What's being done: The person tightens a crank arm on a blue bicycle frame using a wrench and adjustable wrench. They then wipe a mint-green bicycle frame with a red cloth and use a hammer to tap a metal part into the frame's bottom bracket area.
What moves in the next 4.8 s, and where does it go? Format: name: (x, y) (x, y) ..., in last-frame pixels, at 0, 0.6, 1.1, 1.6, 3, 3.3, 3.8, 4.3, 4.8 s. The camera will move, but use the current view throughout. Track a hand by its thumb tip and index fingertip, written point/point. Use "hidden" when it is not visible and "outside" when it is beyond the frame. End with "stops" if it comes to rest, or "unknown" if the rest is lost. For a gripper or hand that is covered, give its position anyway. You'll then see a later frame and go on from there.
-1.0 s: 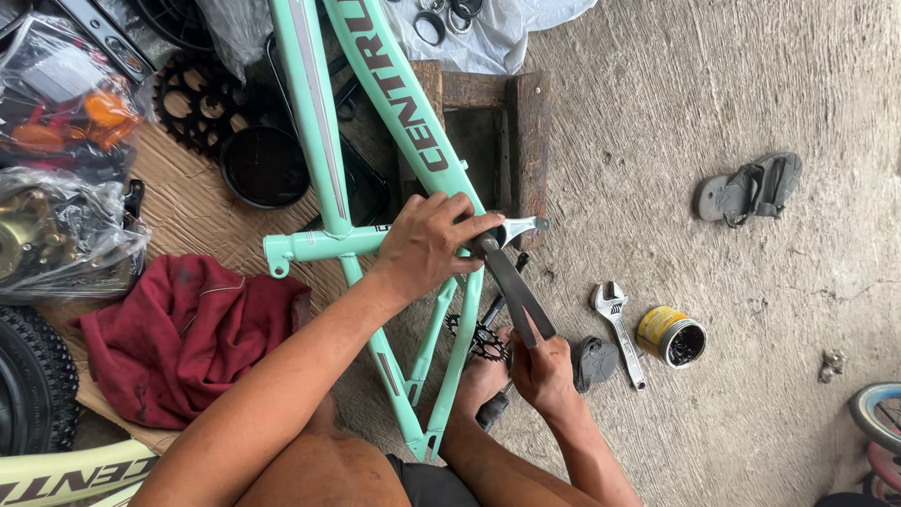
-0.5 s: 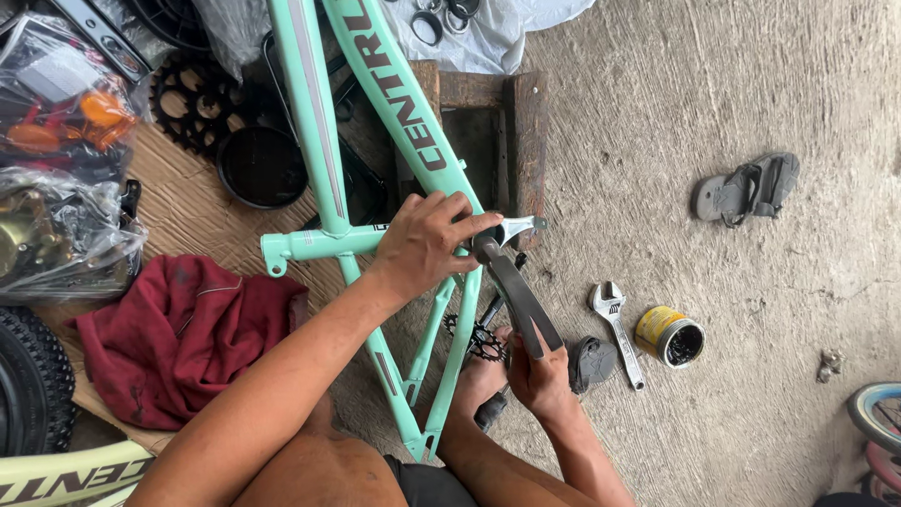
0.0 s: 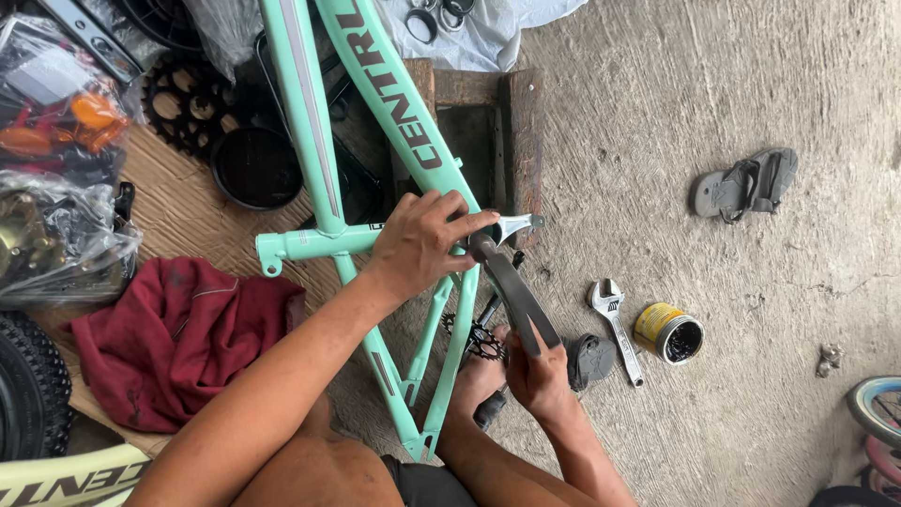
steel claw hammer: (518, 301) (510, 282) (510, 286) (513, 288) (538, 309) (553, 314) (574, 310) (595, 305) (535, 276)
flat silver bottom bracket spanner: (490, 231) (490, 232) (489, 232) (490, 231) (459, 251) (450, 251) (450, 252) (460, 248) (470, 257)
left hand: (472, 264)/(496, 217) (471, 258)/(493, 213) (472, 259)/(494, 214) (476, 260)/(496, 214) (449, 278)/(421, 208) (391, 259)/(368, 208) (341, 257)/(332, 257) (349, 264)/(348, 266) (350, 297)/(342, 301)
right hand: (516, 336)/(516, 313) (513, 333)/(515, 297) (514, 337)/(507, 328) (518, 338)/(516, 299) (539, 353)/(554, 317) (560, 352)/(577, 323) (564, 353)/(581, 319) (572, 340)/(586, 303) (550, 336)/(561, 298)

